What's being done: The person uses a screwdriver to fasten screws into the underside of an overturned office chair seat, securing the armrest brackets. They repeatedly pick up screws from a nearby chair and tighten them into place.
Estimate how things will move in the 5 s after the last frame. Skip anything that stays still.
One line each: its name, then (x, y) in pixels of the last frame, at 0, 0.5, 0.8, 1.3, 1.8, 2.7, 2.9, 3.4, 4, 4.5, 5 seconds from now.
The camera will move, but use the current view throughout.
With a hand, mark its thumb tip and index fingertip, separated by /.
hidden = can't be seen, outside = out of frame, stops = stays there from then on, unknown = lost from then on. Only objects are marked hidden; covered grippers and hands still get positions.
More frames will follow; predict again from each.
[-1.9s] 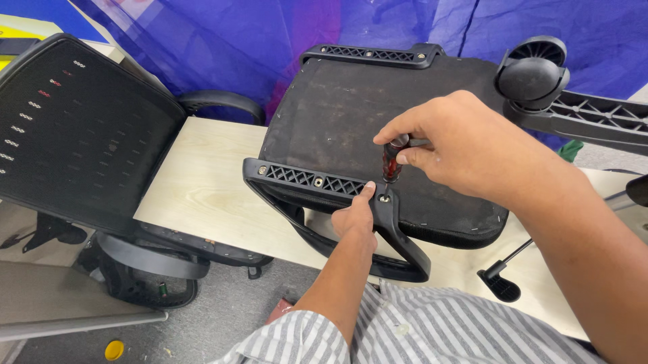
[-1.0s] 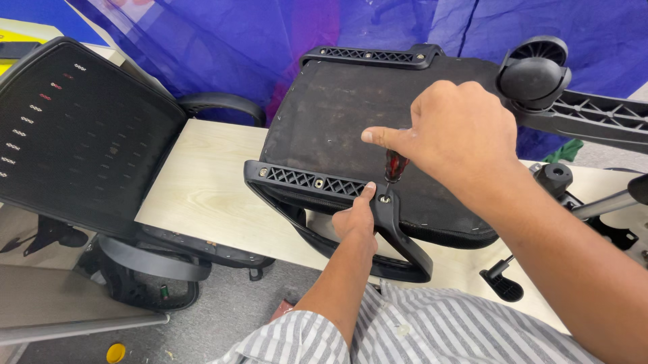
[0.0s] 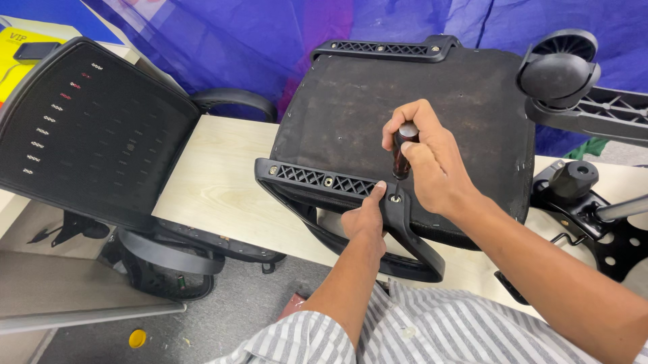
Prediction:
left hand: (383, 185)/(385, 202) (382, 185)/(383, 200) (381, 185)/(382, 199) (382, 185)/(384, 198) (382, 183)/(384, 200) (384, 184)/(383, 202) (385, 183)/(384, 202) (386, 184)/(387, 203) (386, 184)/(388, 200) (397, 201)/(399, 202) (407, 205)/(386, 206)
right hand: (413, 150)/(397, 131) (396, 163)/(395, 136) (407, 175)/(396, 141) (405, 188)/(380, 144) (399, 157)/(382, 129) (410, 144)/(454, 152) (389, 132)/(405, 130) (413, 129)/(389, 129) (384, 146)/(385, 123) (415, 139)/(394, 115) (411, 142)/(390, 119)

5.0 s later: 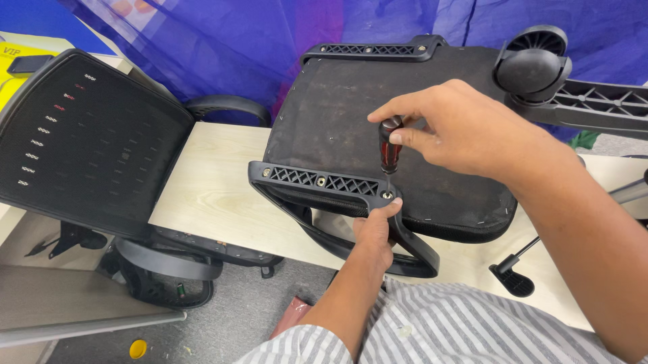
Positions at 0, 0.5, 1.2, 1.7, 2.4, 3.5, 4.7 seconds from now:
right hand: (395, 138)/(375, 116) (380, 142)/(413, 121) (375, 118)/(394, 120) (400, 137)/(370, 116) (383, 152)/(399, 130) (364, 108)/(388, 108) (386, 148)/(406, 118)

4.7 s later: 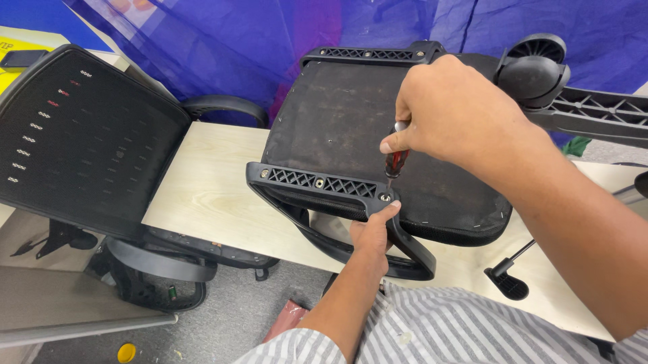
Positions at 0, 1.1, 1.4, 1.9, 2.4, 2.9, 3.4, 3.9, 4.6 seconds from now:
left hand: (397, 203)/(382, 206) (400, 203)/(386, 214) (401, 204)/(391, 212) (401, 207)/(395, 216) (402, 209)/(391, 221) stops
right hand: (386, 148)/(406, 120) (354, 129)/(394, 137) (397, 173)/(386, 146) (400, 166)/(384, 157) (379, 156)/(419, 161) (400, 161)/(405, 128) (398, 160)/(389, 132) (382, 162)/(394, 124) (361, 145)/(429, 142)

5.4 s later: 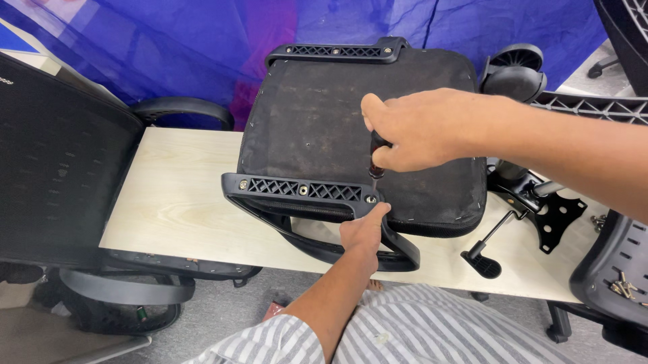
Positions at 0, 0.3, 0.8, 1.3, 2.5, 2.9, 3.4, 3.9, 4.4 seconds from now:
red and black handled screwdriver: (377, 165) (377, 161) (379, 161) (379, 166) (374, 166) (376, 169) (369, 166) (374, 182) (377, 167)
right hand: (379, 158)/(384, 122) (397, 148)/(380, 136) (391, 158)/(384, 139) (383, 165)/(395, 137) (385, 174)/(378, 154) (395, 172)/(380, 167) (372, 177)/(370, 158) (383, 172)/(402, 163) (388, 171)/(375, 163)

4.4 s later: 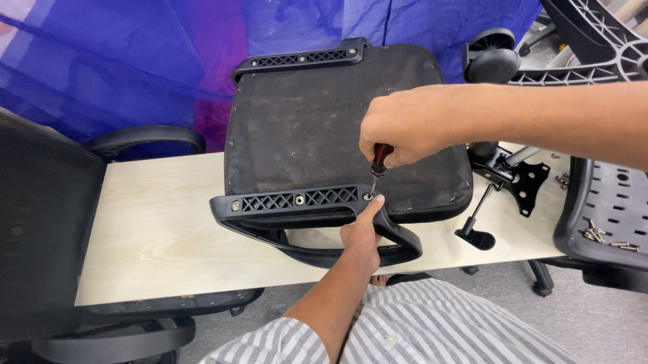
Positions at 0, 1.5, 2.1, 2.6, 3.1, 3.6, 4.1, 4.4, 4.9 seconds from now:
red and black handled screwdriver: (379, 164) (376, 180) (381, 170) (382, 172) (376, 169) (378, 175) (376, 176) (374, 184) (377, 171)
right hand: (391, 166)/(375, 161) (384, 170)/(397, 151) (402, 169)/(394, 163) (397, 172)/(393, 168) (391, 173)/(390, 166) (386, 176)/(393, 158) (394, 169)/(383, 165) (400, 179)/(386, 176) (386, 176)/(374, 170)

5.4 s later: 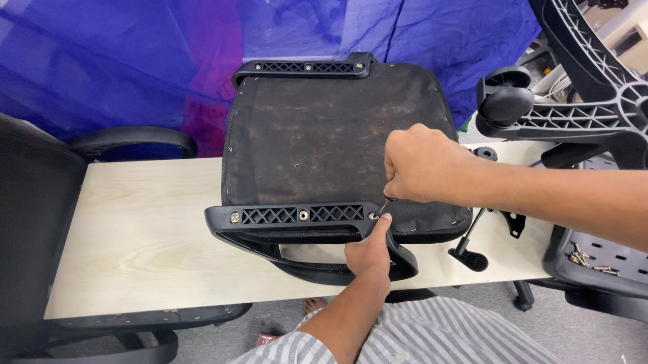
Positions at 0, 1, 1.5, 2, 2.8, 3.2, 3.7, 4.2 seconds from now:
right hand: (395, 195)/(403, 183) (412, 203)/(388, 195) (399, 203)/(391, 188) (399, 202)/(405, 190) (405, 212)/(404, 195) (405, 207)/(410, 199) (394, 203)/(397, 186) (398, 200)/(422, 196)

